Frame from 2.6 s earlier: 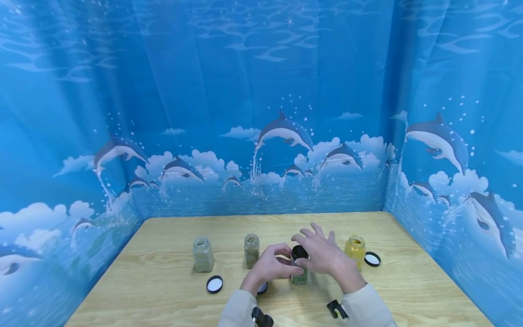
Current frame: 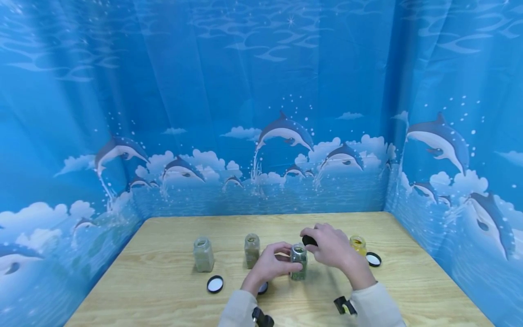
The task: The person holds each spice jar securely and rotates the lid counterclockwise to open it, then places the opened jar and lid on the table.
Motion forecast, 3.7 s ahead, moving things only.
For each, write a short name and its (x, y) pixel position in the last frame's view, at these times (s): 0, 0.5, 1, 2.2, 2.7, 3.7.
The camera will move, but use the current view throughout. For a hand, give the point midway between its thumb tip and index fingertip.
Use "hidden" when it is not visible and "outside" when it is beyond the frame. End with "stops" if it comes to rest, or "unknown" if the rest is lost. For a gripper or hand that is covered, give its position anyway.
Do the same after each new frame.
black jar lid with white lining: (310, 242) (318, 255) (313, 271) (317, 275) stops
right hand: (303, 244) (314, 261) (316, 276) (315, 279) stops

